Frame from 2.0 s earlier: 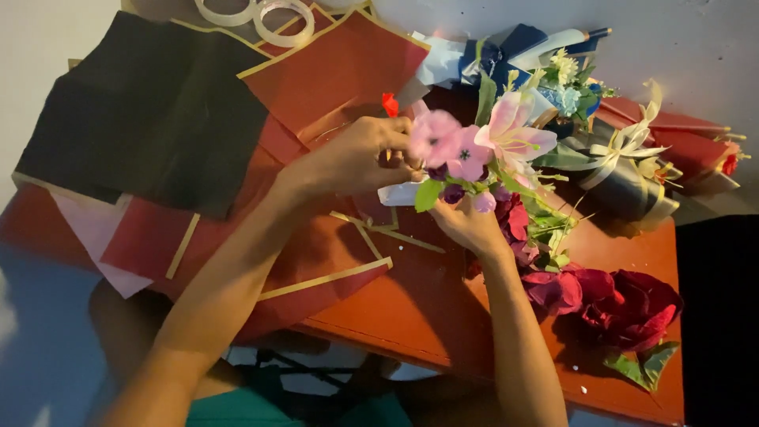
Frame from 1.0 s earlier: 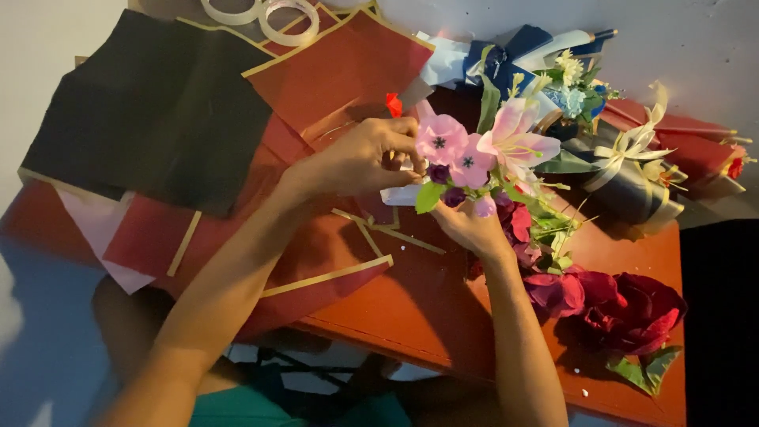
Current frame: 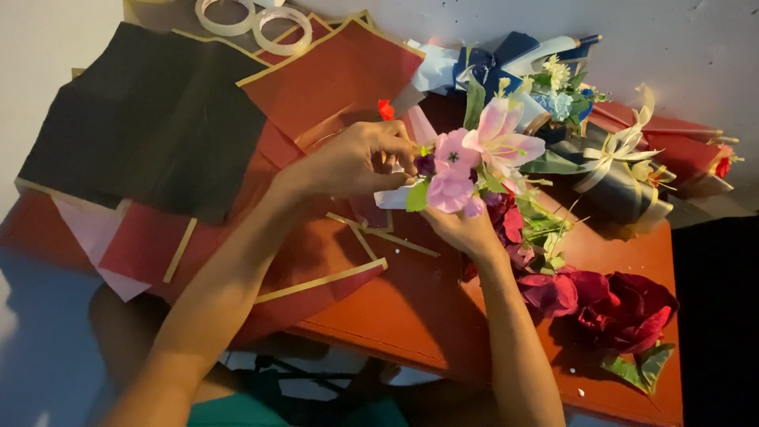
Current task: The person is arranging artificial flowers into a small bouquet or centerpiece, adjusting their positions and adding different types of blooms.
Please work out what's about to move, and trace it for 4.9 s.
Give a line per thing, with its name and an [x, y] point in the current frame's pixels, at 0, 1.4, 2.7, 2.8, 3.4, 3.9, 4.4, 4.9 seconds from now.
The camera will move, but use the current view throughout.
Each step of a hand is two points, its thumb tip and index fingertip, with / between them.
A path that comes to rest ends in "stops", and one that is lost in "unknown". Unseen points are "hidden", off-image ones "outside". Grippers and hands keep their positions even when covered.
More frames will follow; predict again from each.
pink artificial flower with stem: [449, 192] [436, 167] [426, 175] [436, 174] [431, 111] [440, 138] [438, 143] [413, 145]
left hand: [407, 178]/[409, 175] [409, 168]/[405, 169] [419, 176]/[408, 165] [421, 175]/[411, 166] [426, 148]/[427, 138] [425, 158]/[431, 147] [428, 157]/[430, 144] [427, 149]/[429, 143]
right hand: [422, 212]/[423, 202] [421, 196]/[429, 183] [424, 201]/[423, 184] [425, 204]/[426, 189] [415, 191]/[418, 183] [418, 195]/[424, 176] [420, 204]/[425, 178] [417, 197]/[424, 191]

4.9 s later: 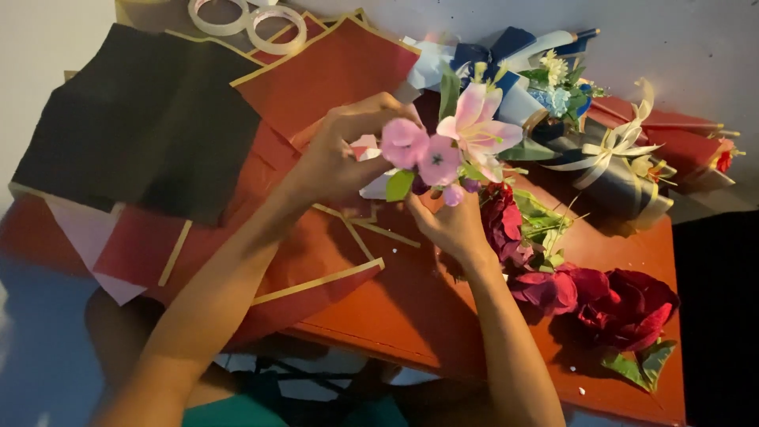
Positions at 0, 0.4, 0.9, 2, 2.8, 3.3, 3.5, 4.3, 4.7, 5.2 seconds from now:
artificial flower bouquet in white foam base: [457, 152] [460, 145] [455, 144] [447, 143] [443, 145] [445, 144] [448, 146] [440, 143] [444, 143] [470, 135]
pink artificial flower with stem: [403, 142] [408, 130] [405, 121] [366, 94] [408, 104] [416, 100] [416, 97] [410, 96] [409, 90] [421, 119]
left hand: [418, 146]/[420, 140] [412, 154]/[420, 131] [424, 163]/[432, 146] [402, 119]/[418, 105] [409, 147]/[401, 136] [404, 136]/[410, 134] [406, 149]/[408, 127] [390, 156]/[382, 155] [388, 162]/[384, 157] [403, 157]/[400, 155]
right hand: [412, 195]/[418, 189] [409, 183]/[420, 174] [411, 182]/[420, 169] [409, 180]/[423, 155] [409, 176]/[429, 141] [409, 175]/[426, 140] [409, 174]/[429, 139] [404, 173]/[423, 140] [406, 173]/[417, 158] [427, 180]/[419, 169]

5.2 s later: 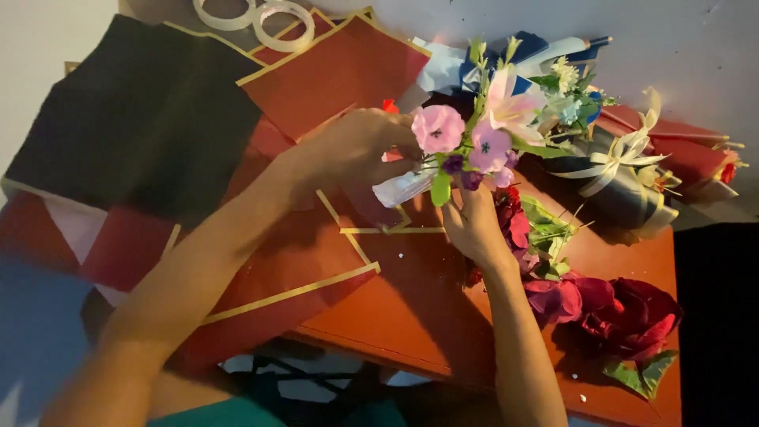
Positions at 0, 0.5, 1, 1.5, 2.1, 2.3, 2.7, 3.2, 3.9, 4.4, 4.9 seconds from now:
artificial flower bouquet in white foam base: [484, 145] [488, 150] [488, 149] [487, 150] [481, 150] [483, 151] [482, 150] [483, 151] [469, 158] [468, 152] [476, 147]
pink artificial flower with stem: [436, 128] [454, 142] [452, 156] [458, 206] [439, 140] [442, 144] [439, 139] [443, 138] [368, 201] [425, 111] [450, 101]
left hand: [417, 166]/[414, 164] [421, 173]/[415, 171] [413, 173]/[410, 172] [413, 172]/[414, 170] [412, 170]/[407, 169] [411, 172]/[403, 171] [414, 174]/[405, 174] [414, 175]/[406, 177] [403, 175]/[407, 163] [412, 156]/[412, 152] [406, 147]/[407, 145]
right hand: [439, 188]/[431, 177] [441, 188]/[435, 176] [443, 195]/[437, 181] [453, 208]/[448, 205] [438, 197]/[435, 175] [438, 194]/[434, 169] [438, 194]/[433, 169] [438, 195]/[436, 173] [428, 191]/[433, 190] [424, 190]/[433, 191] [436, 184]/[428, 170]

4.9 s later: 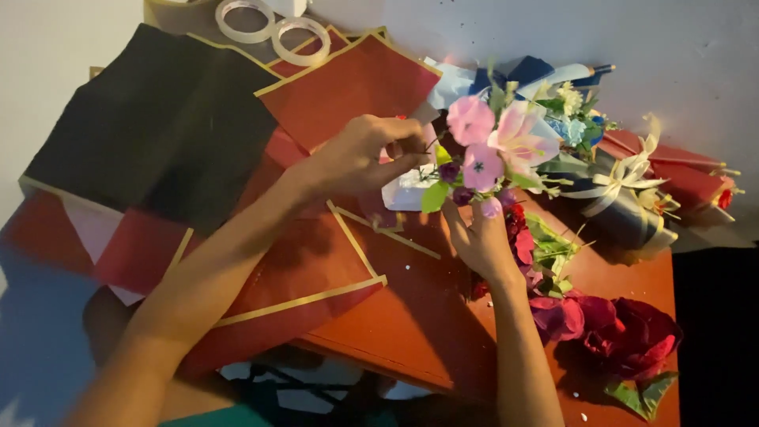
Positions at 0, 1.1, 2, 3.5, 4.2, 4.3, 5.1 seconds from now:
pink artificial flower with stem: [470, 120] [489, 113] [484, 154] [451, 189] [464, 126] [433, 160] [439, 193]
left hand: [426, 161]/[427, 160] [415, 171]/[412, 168] [416, 168]/[413, 168] [407, 174]/[411, 170] [418, 179]/[418, 176] [416, 178]/[417, 176] [409, 178]/[410, 174]
right hand: [448, 197]/[440, 184] [447, 196]/[440, 177] [443, 198]/[434, 181] [443, 199]/[439, 196] [442, 194]/[438, 198] [442, 194]/[437, 197] [439, 201]/[440, 205]

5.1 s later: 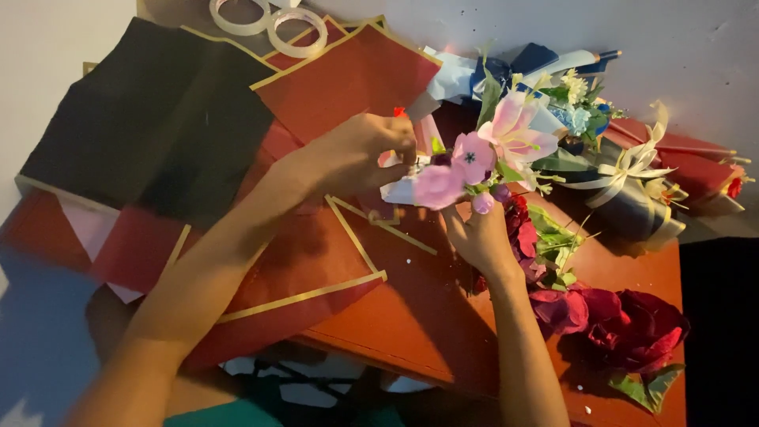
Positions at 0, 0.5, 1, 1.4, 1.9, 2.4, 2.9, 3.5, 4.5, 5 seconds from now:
artificial flower bouquet in white foam base: [484, 157] [484, 161] [481, 157] [479, 158] [477, 154] [479, 156] [468, 151] [489, 156] [475, 159] [475, 159]
pink artificial flower with stem: [438, 186] [438, 189] [458, 106] [449, 123] [429, 161] [434, 149] [406, 121] [482, 169] [449, 144] [440, 217]
left hand: [406, 171]/[407, 167] [405, 171]/[410, 170] [410, 161]/[415, 161] [420, 166]/[424, 158] [434, 166]/[434, 157] [435, 162]/[438, 151] [421, 168]/[412, 163] [419, 161]/[417, 162] [407, 167]/[405, 173] [399, 173]/[395, 174]
right hand: [438, 194]/[439, 198] [437, 196]/[442, 182] [438, 189]/[437, 195] [437, 194]/[438, 198] [439, 188]/[442, 180] [438, 194]/[443, 177] [438, 192]/[442, 178] [443, 196]/[443, 191] [427, 191]/[427, 192] [448, 216]/[445, 204]

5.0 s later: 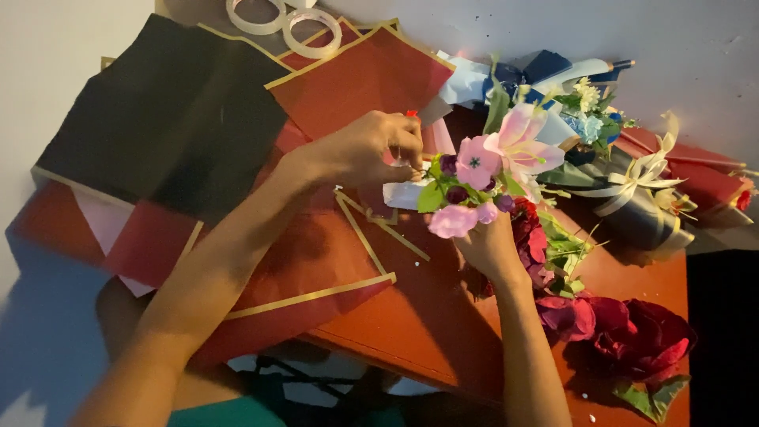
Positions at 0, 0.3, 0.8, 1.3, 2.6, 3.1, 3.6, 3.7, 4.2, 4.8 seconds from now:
artificial flower bouquet in white foam base: [487, 164] [487, 162] [489, 162] [490, 160] [504, 147] [501, 154] [504, 157] [502, 157] [500, 159] [498, 162]
pink artificial flower with stem: [453, 221] [438, 172] [432, 160] [434, 156] [499, 178] [462, 145] [395, 181] [394, 185] [513, 256] [450, 259]
left hand: [413, 176]/[409, 177] [413, 168]/[410, 172] [417, 175]/[420, 175] [419, 169]/[421, 172] [456, 180]/[462, 170] [453, 173]/[464, 161] [431, 194]/[437, 194] [428, 198]/[434, 199] [421, 195]/[434, 180] [418, 193]/[428, 184]
right hand: [458, 220]/[456, 208] [443, 200]/[446, 186] [445, 197]/[449, 178] [447, 199]/[454, 172] [439, 196]/[443, 191] [435, 196]/[435, 189] [435, 197]/[436, 195] [435, 197]/[435, 194] [434, 199]/[435, 195] [433, 200]/[428, 194]

